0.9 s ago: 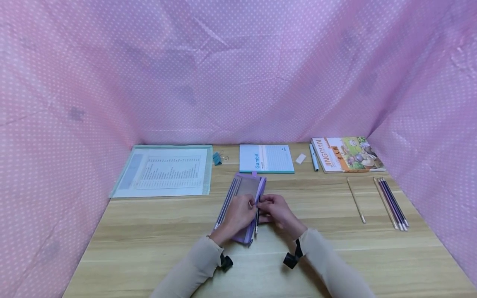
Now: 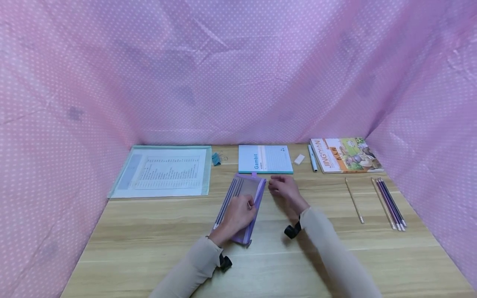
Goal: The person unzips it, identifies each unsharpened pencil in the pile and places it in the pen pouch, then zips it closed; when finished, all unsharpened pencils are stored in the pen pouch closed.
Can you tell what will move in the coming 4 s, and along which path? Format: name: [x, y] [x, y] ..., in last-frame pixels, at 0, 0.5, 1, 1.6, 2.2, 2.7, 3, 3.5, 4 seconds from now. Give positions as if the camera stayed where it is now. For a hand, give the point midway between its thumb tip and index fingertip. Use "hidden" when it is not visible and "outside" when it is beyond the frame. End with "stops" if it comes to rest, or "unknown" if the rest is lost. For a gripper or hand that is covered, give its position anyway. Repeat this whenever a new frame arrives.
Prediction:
purple mesh pen pouch: [240, 208] [239, 208] [240, 208] [239, 208] [255, 204] [258, 195] stops
left hand: [253, 210] [253, 212] [244, 237] [239, 252] [230, 223] [230, 209] stops
right hand: [270, 180] [260, 179] [260, 180] [264, 182] [287, 202] [285, 201] [238, 230] [227, 227] [239, 221]

